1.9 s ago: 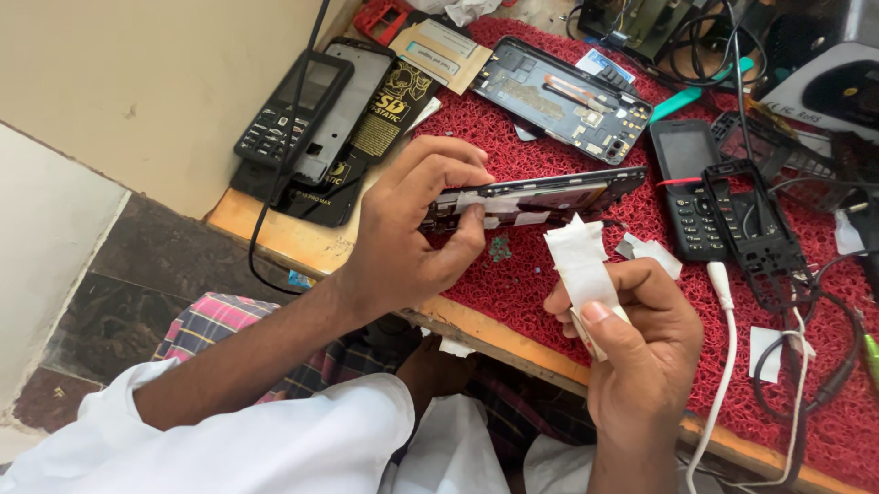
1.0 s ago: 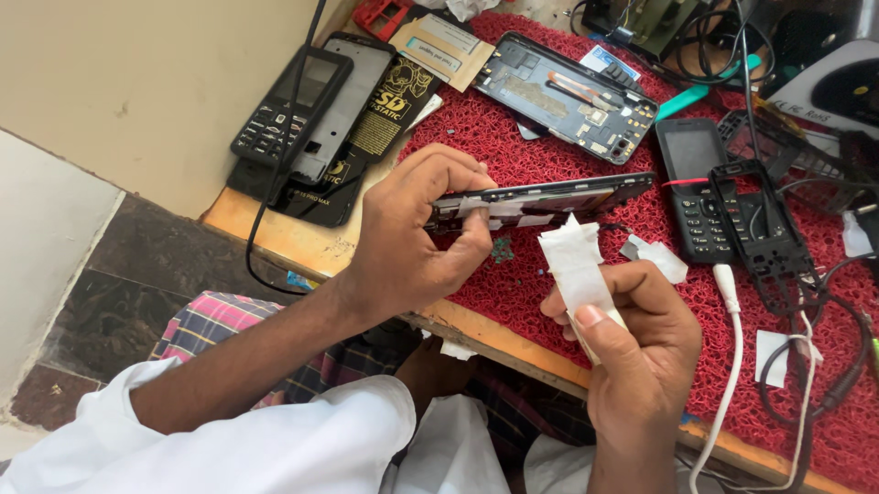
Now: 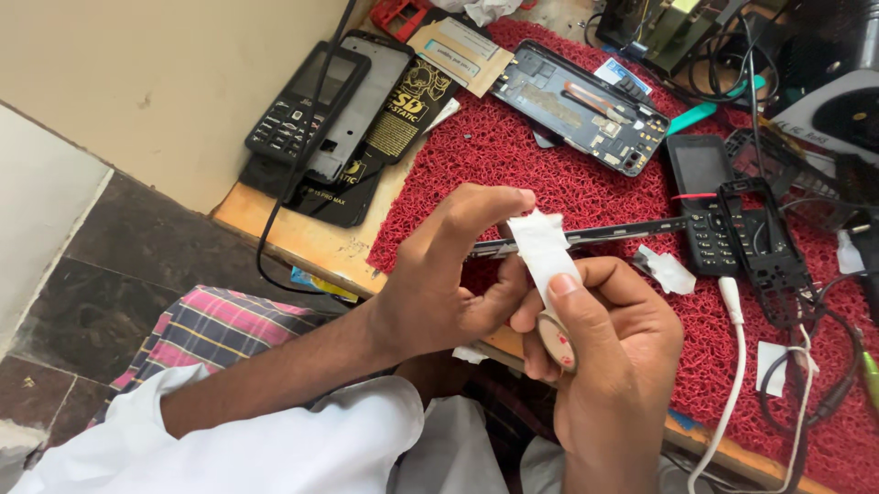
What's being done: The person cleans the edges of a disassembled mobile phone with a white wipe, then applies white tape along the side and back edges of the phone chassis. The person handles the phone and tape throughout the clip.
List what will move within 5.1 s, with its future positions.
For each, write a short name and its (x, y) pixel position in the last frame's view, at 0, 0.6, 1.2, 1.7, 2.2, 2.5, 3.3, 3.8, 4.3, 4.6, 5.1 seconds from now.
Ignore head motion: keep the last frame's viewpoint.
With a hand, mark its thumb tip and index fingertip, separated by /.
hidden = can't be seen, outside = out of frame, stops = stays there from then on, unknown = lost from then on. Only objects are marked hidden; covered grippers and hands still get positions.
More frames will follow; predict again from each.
disassembled smartphone chassis with battery: (580, 236) (574, 236) (572, 239) (567, 225) (564, 215) (564, 214) (562, 212) (572, 207) stops
roll of white tape: (559, 336) (558, 337) (548, 341) (531, 309) (527, 288) (527, 293) (525, 283) (525, 280) (538, 272) stops
left hand: (525, 258)/(517, 198) (524, 260)/(519, 195) (519, 267)/(524, 231) (506, 249)/(514, 212) (495, 233)/(507, 203) (496, 235)/(510, 201) (485, 239)/(506, 203) (505, 211)/(499, 195) (508, 213)/(493, 198) (504, 216)/(497, 200) (500, 217)/(493, 199)
right hand: (564, 277)/(544, 294) (555, 277)/(542, 293) (545, 287)/(533, 299) (528, 252)/(511, 280) (521, 234)/(504, 262) (522, 238)/(501, 267) (519, 221)/(500, 255) (512, 224)/(497, 255) (514, 252)/(499, 260) (512, 238)/(497, 260) (508, 225)/(497, 255)

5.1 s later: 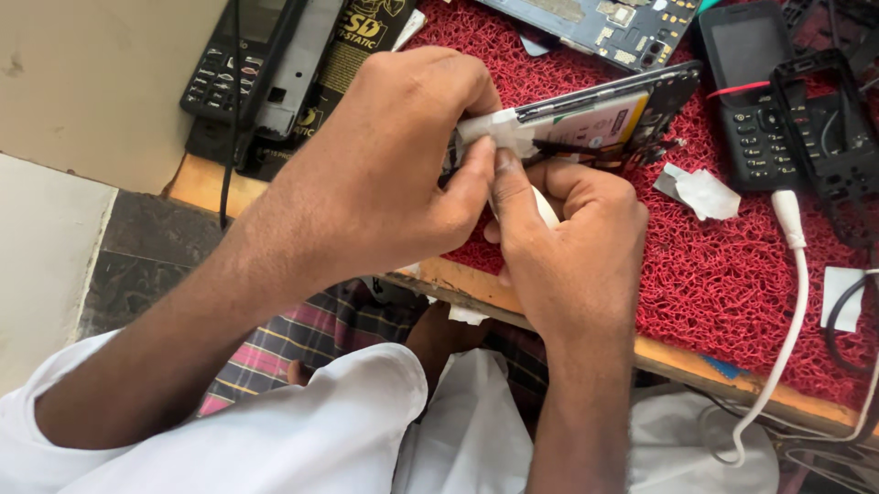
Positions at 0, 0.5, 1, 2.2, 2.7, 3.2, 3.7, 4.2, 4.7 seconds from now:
disassembled smartphone chassis with battery: (574, 126) (565, 127) (548, 98) (593, 171) (621, 300) (669, 307) (645, 200) (661, 203) (590, 218)
roll of white tape: (541, 209) (536, 215) (496, 208) hidden hidden (598, 191) (574, 87) (612, 133) (626, 185)
left hand: (485, 147)/(473, 126) (482, 147)/(485, 129) (467, 105)/(467, 92) (474, 166)/(500, 154) (523, 259)/(552, 232) (547, 296)/(592, 261) (553, 219)/(599, 171) (580, 230)/(617, 175) (562, 240)/(590, 195)
right hand: (500, 157)/(493, 194) (501, 168)/(491, 200) (501, 215)/(497, 226) (542, 282)/(545, 256) (715, 224)/(641, 210) (701, 160)/(599, 191) (587, 67)/(568, 95) (622, 92)/(604, 130) (650, 155)/(624, 165)

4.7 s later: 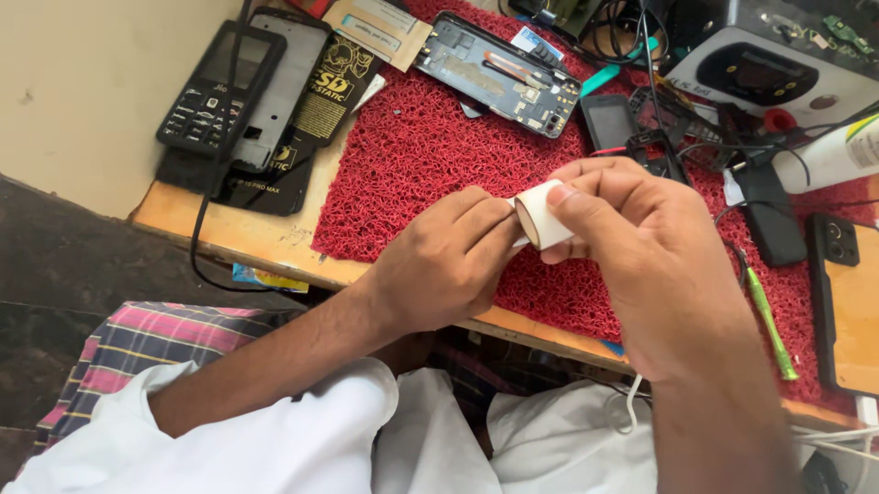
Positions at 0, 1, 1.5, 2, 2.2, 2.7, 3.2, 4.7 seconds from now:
disassembled smartphone chassis with battery: (519, 240) (507, 216) (527, 204) (545, 193) (540, 190) (518, 174) (511, 177) (503, 177)
roll of white tape: (544, 214) (558, 207) (561, 226) (542, 270) (532, 261) (513, 253) (513, 236) (487, 242)
left hand: (499, 257)/(519, 223) (517, 231)/(505, 194) (524, 229)/(519, 208) (512, 236)/(515, 205) (503, 234)/(511, 199) (473, 222)/(478, 184) (485, 179)/(468, 178) (465, 185)/(464, 189)
right hand: (559, 194)/(541, 201) (531, 171)/(551, 198) (539, 191)/(573, 163) (530, 228)/(533, 215) (517, 226)/(506, 229) (486, 196)/(489, 241) (485, 209)/(496, 228) (489, 217)/(485, 256)

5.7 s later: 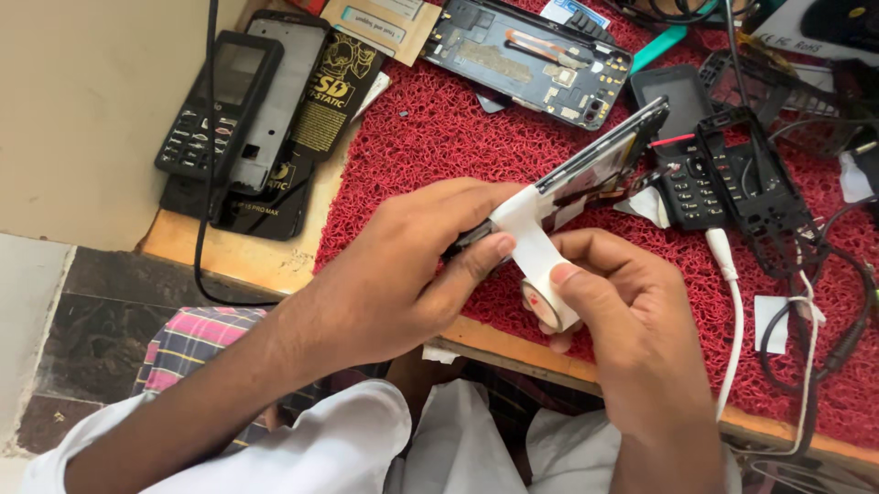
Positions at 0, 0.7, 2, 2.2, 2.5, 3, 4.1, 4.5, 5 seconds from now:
disassembled smartphone chassis with battery: (563, 184) (578, 192) (566, 186) (565, 187) (568, 186) (549, 180) (540, 168) (560, 165) (557, 165)
roll of white tape: (549, 302) (622, 309) (555, 302) (553, 301) (558, 295) (554, 276) (543, 261) (547, 276) (544, 276)
left hand: (513, 245)/(527, 195) (535, 254)/(510, 237) (514, 246)/(511, 225) (514, 249)/(516, 223) (516, 248)/(523, 219) (494, 225)/(513, 202) (507, 187)/(504, 188) (522, 212)/(516, 208) (511, 215)/(510, 211)
right hand: (564, 269)/(535, 267) (638, 248)/(593, 265) (534, 241)/(525, 281) (535, 238)/(520, 273) (538, 233)/(529, 270) (524, 219)/(531, 251) (518, 205)/(521, 241) (528, 217)/(529, 249) (542, 221)/(523, 249)

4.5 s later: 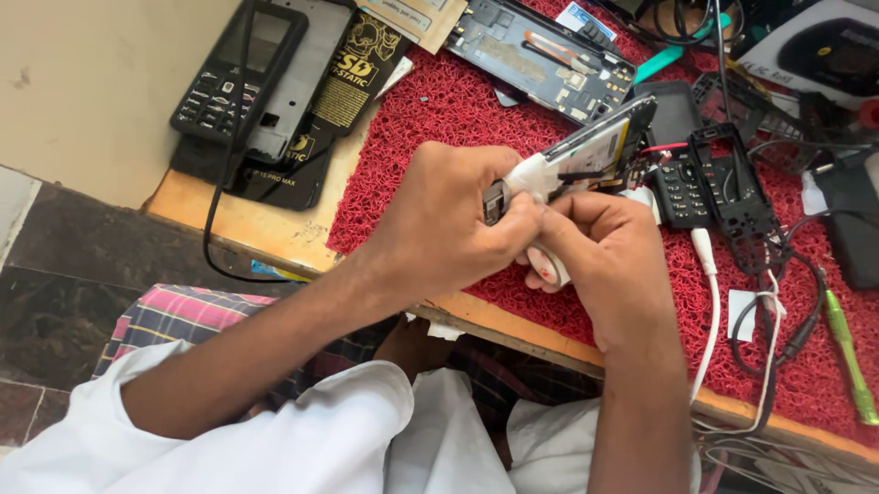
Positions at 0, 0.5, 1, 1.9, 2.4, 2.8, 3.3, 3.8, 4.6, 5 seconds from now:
roll of white tape: (547, 265) (544, 265) (536, 271) stops
left hand: (534, 201)/(525, 198) (524, 203)/(521, 200) (530, 197)/(512, 206) (530, 198)/(516, 204) (527, 200)/(512, 203) (527, 200)/(509, 204) (528, 200)/(511, 204) (527, 203)/(517, 201) (519, 198)/(505, 206) (519, 200)/(505, 205)
right hand: (533, 209)/(530, 239) (546, 213)/(525, 238) (532, 213)/(523, 246) (527, 214)/(517, 245) (529, 215)/(517, 245) (527, 213)/(518, 245) (525, 206)/(516, 245) (524, 208)/(516, 253) stops

